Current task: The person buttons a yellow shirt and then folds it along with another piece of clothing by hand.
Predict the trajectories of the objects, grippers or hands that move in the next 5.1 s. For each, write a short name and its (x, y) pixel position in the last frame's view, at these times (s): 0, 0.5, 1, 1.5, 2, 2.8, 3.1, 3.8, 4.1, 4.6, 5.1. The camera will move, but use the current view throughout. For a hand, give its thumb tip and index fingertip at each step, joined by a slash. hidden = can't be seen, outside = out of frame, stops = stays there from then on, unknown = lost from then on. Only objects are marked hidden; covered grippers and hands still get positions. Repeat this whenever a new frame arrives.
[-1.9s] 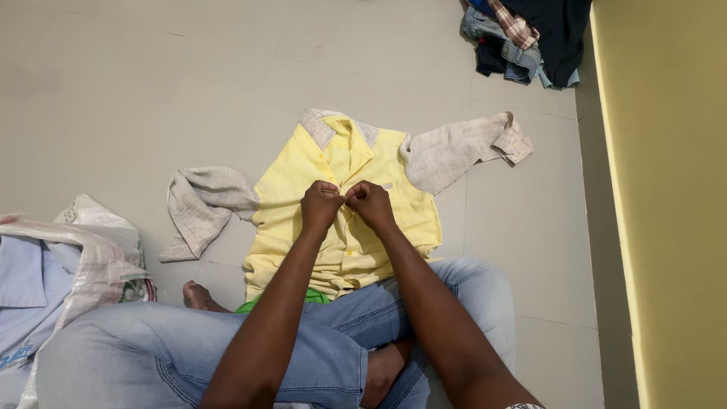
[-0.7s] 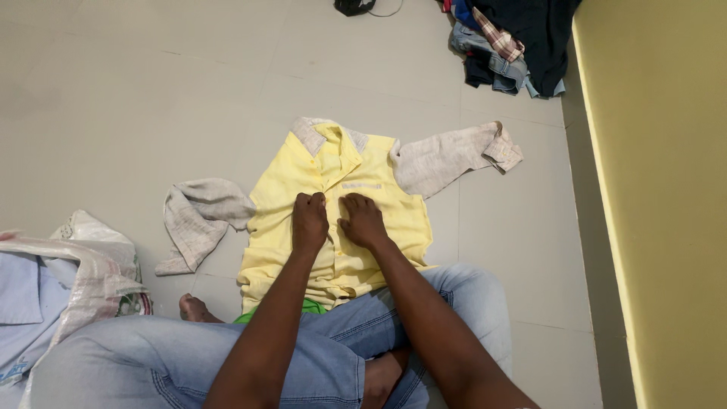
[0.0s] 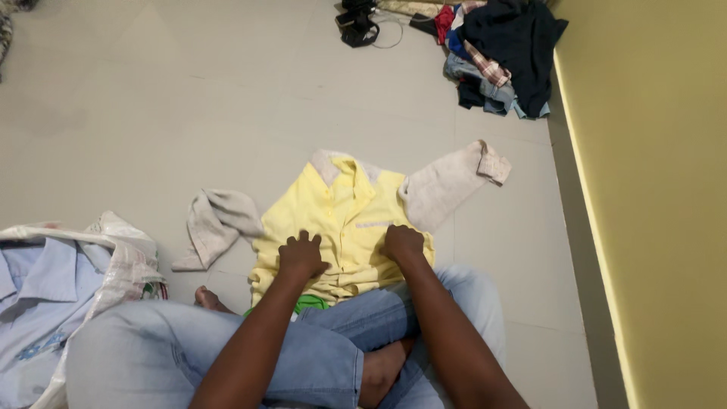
left hand: (329, 268)/(316, 239) (327, 211)/(324, 208) (317, 201)/(314, 203) (326, 198)/(325, 200) (327, 209)/(322, 210) (333, 213)/(332, 209) stops
right hand: (381, 251)/(392, 235) (351, 212)/(358, 223) (346, 210)/(348, 204) (334, 210)/(338, 212) (340, 214)/(334, 213) (339, 214)/(342, 206) stops

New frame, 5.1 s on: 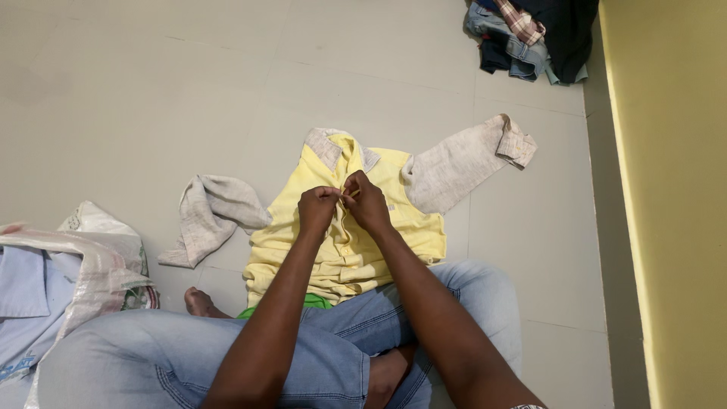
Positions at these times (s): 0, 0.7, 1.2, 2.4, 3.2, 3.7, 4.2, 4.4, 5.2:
yellow shirt with grey sleeves: (344, 236) (344, 237) (344, 236) (293, 180) (319, 181) (306, 169) (261, 288) (269, 318) (312, 162)
left hand: (337, 193)/(338, 192) (335, 192)/(335, 189) (336, 191)/(336, 184) (235, 147)/(201, 135) (217, 248)/(218, 200) (177, 194)/(172, 184) (75, 185)/(83, 160) (63, 196)/(75, 178) (281, 236)/(275, 219)
right hand: (343, 196)/(349, 186) (341, 192)/(351, 186) (343, 193)/(349, 187) (386, 193)/(389, 189) (377, 243)/(374, 233) (404, 214)/(391, 198) outside (380, 355)/(351, 341) (415, 208)/(449, 183)

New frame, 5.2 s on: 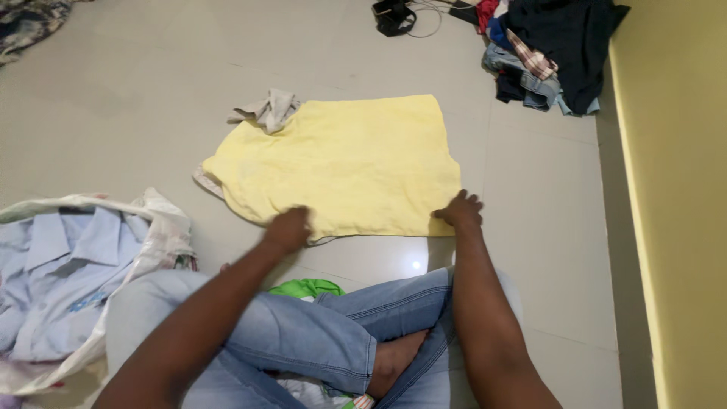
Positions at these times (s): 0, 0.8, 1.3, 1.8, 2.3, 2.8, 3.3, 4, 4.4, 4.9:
yellow shirt with grey sleeves: (341, 168) (325, 155) (353, 171) (352, 176) (359, 176) (359, 178) (360, 177) (366, 196) (355, 192) (362, 202)
left hand: (310, 230)/(305, 214) (353, 224)/(359, 205) (269, 227)/(276, 239) (277, 239)/(262, 195) (273, 206)/(265, 210) (278, 206)/(271, 212) (280, 203)/(278, 208) (263, 231)/(248, 220) (274, 233)/(265, 211) (285, 143)/(270, 131)
right hand: (430, 216)/(463, 196) (445, 143)/(433, 138) (469, 221)/(477, 213) (424, 197)/(445, 184) (407, 238)/(414, 214) (407, 237)/(415, 217) (405, 230)/(415, 219) (415, 246)/(424, 230) (391, 233)/(401, 217) (384, 218)/(390, 206)

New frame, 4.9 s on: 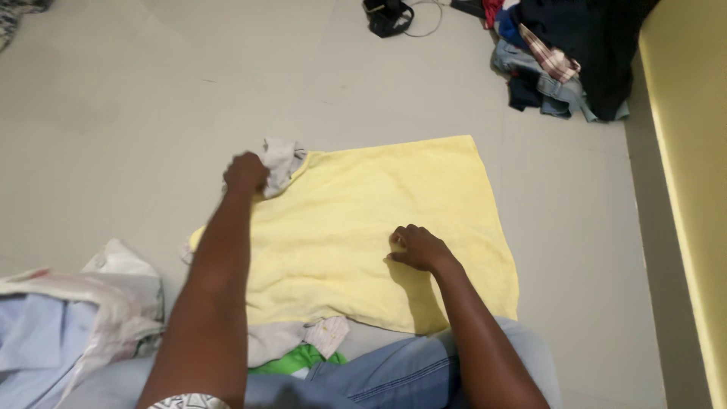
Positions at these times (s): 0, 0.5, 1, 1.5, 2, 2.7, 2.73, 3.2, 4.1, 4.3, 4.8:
yellow shirt with grey sleeves: (363, 236) (360, 230) (352, 213) (348, 204) (365, 200) (362, 203) (361, 204) (355, 202) (374, 213) stops
left hand: (271, 170)/(253, 157) (270, 196)/(258, 158) (276, 215)/(255, 187) (256, 203)/(236, 180) (253, 262)/(234, 257) (258, 237)/(248, 246) (253, 234)/(247, 242) (244, 242)/(208, 236) (250, 289)/(257, 270) (251, 284)/(254, 266) (255, 284)/(260, 264)
right hand: (390, 259)/(396, 242) (415, 236)/(427, 220) (436, 195)/(456, 175) (436, 184)/(454, 167) (369, 281)/(370, 265) (373, 284)/(366, 267) (375, 281)/(368, 266) (426, 262)/(425, 255) (433, 267)/(440, 258) (429, 269)/(435, 257) (407, 285)/(414, 272)

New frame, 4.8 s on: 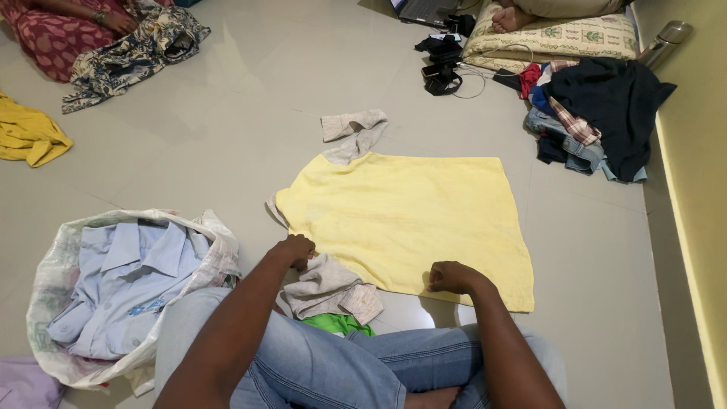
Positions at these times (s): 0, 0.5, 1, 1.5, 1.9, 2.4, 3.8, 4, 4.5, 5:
yellow shirt with grey sleeves: (406, 224) (405, 226) (410, 225) (408, 227) (404, 221) (397, 222) (397, 213) stops
left hand: (300, 272)/(306, 258) (298, 273)/(304, 262) (302, 274)/(312, 251) (301, 250)/(306, 249) (296, 267)/(301, 254) (285, 265)/(288, 258) (289, 226)/(279, 220) (285, 217)/(276, 214) (288, 231)/(278, 220) (292, 234)/(280, 221)
right hand: (429, 290)/(435, 282) (406, 302)/(407, 278) (398, 295)/(399, 266) (399, 274)/(396, 257) (458, 271)/(458, 271) (475, 293)/(474, 284) (510, 247)/(511, 247) (500, 252)/(510, 240) (508, 245)/(518, 232) (512, 277)/(527, 253)

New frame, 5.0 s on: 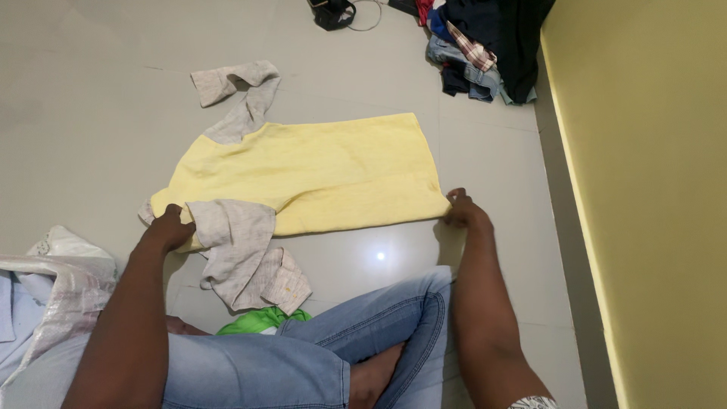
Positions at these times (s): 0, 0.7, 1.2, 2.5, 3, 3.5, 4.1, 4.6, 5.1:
left hand: (196, 226)/(176, 212) (196, 227)/(174, 212) (197, 227)/(175, 213) (200, 223)/(195, 227) (194, 211)/(188, 210) (201, 221)/(195, 220) (218, 216)/(209, 205) (218, 229)/(204, 209) (209, 209)/(205, 210)
right hand: (443, 222)/(453, 196) (433, 166)/(437, 168) (433, 182)/(439, 170) (426, 190)/(438, 185) (436, 183)/(439, 186) (418, 184)/(427, 175) (387, 218)/(401, 208) (272, 292)/(272, 269) (265, 294)/(261, 289)

